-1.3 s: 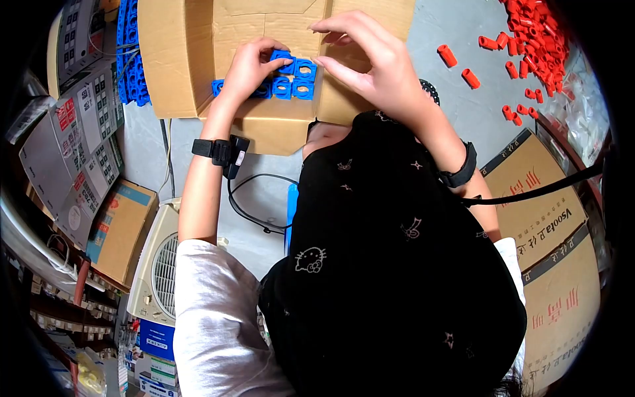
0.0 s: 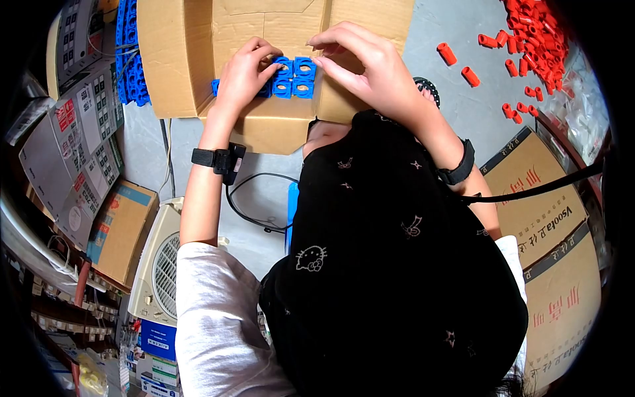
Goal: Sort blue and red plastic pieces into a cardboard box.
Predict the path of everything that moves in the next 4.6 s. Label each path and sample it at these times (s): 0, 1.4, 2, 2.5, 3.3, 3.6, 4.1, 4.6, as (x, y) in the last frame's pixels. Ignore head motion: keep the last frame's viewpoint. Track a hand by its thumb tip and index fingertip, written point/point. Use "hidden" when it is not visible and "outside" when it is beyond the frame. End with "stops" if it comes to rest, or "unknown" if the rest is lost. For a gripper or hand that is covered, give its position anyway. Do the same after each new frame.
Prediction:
blue interlocked plastic clip pair: (283, 67) (251, 55) (266, 68) (280, 63) (288, 68) (287, 68) (286, 69) hidden
left hand: (279, 63)/(279, 53) (250, 51)/(240, 44) (264, 61)/(268, 51) (276, 56)/(279, 47) (284, 56)/(299, 52) (282, 55)/(299, 50) (277, 55)/(288, 50) outside
right hand: (320, 60)/(320, 41) (319, 62)/(317, 46) (320, 63)/(318, 47) (319, 61)/(315, 48) (318, 64)/(314, 48) (319, 61)/(317, 47) (362, 20)/(361, 5) outside

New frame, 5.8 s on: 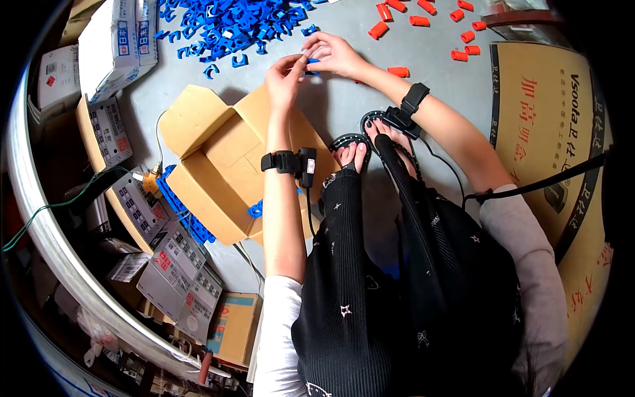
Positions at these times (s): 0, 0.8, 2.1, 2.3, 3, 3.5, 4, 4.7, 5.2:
blue plastic pipe clip: (312, 66) (222, 152) (245, 194) (240, 196) (253, 192) (251, 191) (258, 195) (256, 194) (265, 192)
left hand: (302, 55)/(299, 51) (210, 131)/(223, 120) (239, 193)/(243, 183) (241, 193)/(239, 183) (253, 187)/(249, 178) (246, 191)/(245, 183) (256, 191)/(254, 184) (250, 190)/(247, 185) (260, 188)/(257, 183)
right hand: (306, 65)/(304, 48) (310, 38)/(306, 25) (244, 184)/(242, 175) (244, 186)/(240, 177) (258, 187)/(255, 180) (260, 182)/(257, 177) (259, 187)/(259, 181) stops

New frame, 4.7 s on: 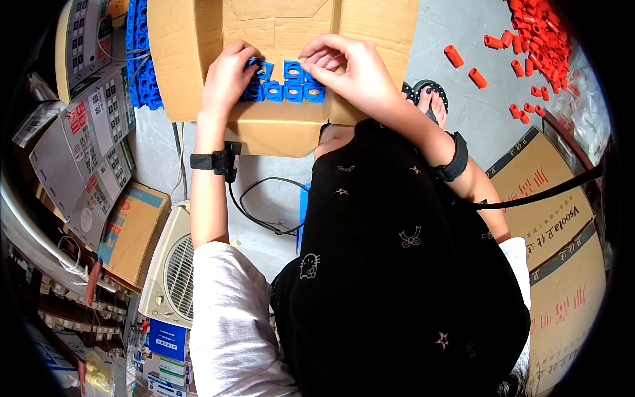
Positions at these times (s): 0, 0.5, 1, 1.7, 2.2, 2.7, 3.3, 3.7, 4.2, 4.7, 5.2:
blue plastic pipe clip: (262, 70) (274, 74) (274, 73) (272, 72) (273, 71) (273, 72) (279, 69) (273, 72) stops
left hand: (255, 62)/(257, 53) (268, 66)/(268, 59) (269, 68)/(272, 57) (263, 63)/(260, 57) (269, 66)/(272, 56) (272, 67)/(278, 55) (278, 68)/(290, 56) (300, 35)/(311, 18) outside outside (449, 34)/(451, 27)

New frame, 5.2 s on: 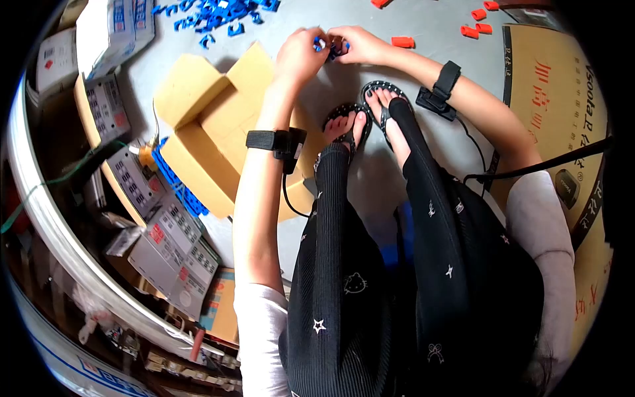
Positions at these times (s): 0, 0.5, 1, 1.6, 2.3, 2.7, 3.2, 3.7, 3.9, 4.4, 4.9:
blue plastic pipe clip: (319, 45) (319, 50) (318, 55) (323, 56) (320, 53) (308, 57) (233, 134) (236, 193) (240, 193) (247, 195) (250, 187)
blue plastic pipe clip: (339, 47) (347, 60) (347, 52) (356, 63) (371, 44) (369, 43) (299, 76) (260, 179) (256, 182) (259, 184) hidden
left hand: (325, 45)/(324, 37) (329, 67)/(324, 64) (328, 63)/(318, 49) (323, 57)/(313, 46) (320, 58)/(309, 44) (313, 55)/(309, 56) (223, 124)/(233, 111) (241, 189)/(233, 177) (251, 190)/(242, 174) (261, 186)/(248, 178) (252, 185)/(239, 175)
right hand: (336, 56)/(328, 42) (338, 68)/(331, 49) (343, 59)/(330, 42) (346, 61)/(349, 37) (359, 53)/(357, 41) (354, 49)/(349, 36) (303, 81)/(287, 70) (250, 182)/(247, 175) (248, 183)/(244, 175) (256, 187)/(244, 163) (255, 182)/(243, 161)

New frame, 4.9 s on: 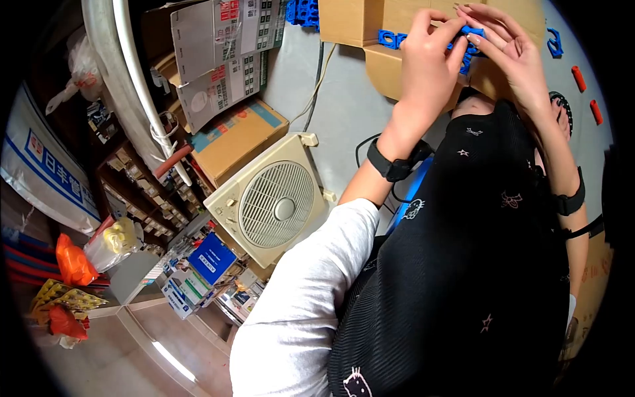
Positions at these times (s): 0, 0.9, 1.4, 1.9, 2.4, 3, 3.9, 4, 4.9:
blue plastic pipe clip: (470, 35) (405, 26) stops
blue plastic pipe clip: (555, 43) (555, 43) (555, 43) (560, 48) (555, 47) (573, 73) (523, 6) (520, 11) (540, 51)
blue plastic pipe clip: hidden hidden hidden (543, 17) (543, 17) (543, 17) hidden (556, 44) hidden
left hand: (465, 35)/(458, 14) (403, 15)/(403, 9) (404, 19)/(414, 12) (410, 17)/(429, 11) unknown
right hand: (476, 38)/(478, 11) (515, 21)/(510, 16) unknown

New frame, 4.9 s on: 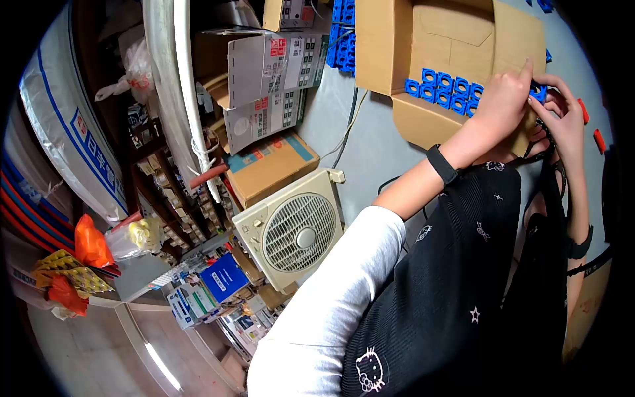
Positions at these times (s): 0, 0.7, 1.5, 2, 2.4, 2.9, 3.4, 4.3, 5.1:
blue plastic pipe clip: (537, 92) (526, 95) (525, 113) (499, 85) (419, 61) (422, 70) (422, 75) hidden hidden
left hand: (526, 97)/(527, 67) (523, 89)/(528, 73) (508, 97)/(509, 82) (491, 74)/(489, 63) (416, 49)/(417, 47) (418, 60)/(417, 57) (415, 63)/(422, 64) (406, 119)/(405, 106) (365, 222)/(364, 211)
right hand: (532, 94)/(534, 76) (528, 95)/(527, 79) (516, 120)/(522, 88) (520, 121)/(527, 76) (512, 119)/(513, 83) (511, 118)/(510, 90) (517, 117)/(518, 94) unknown

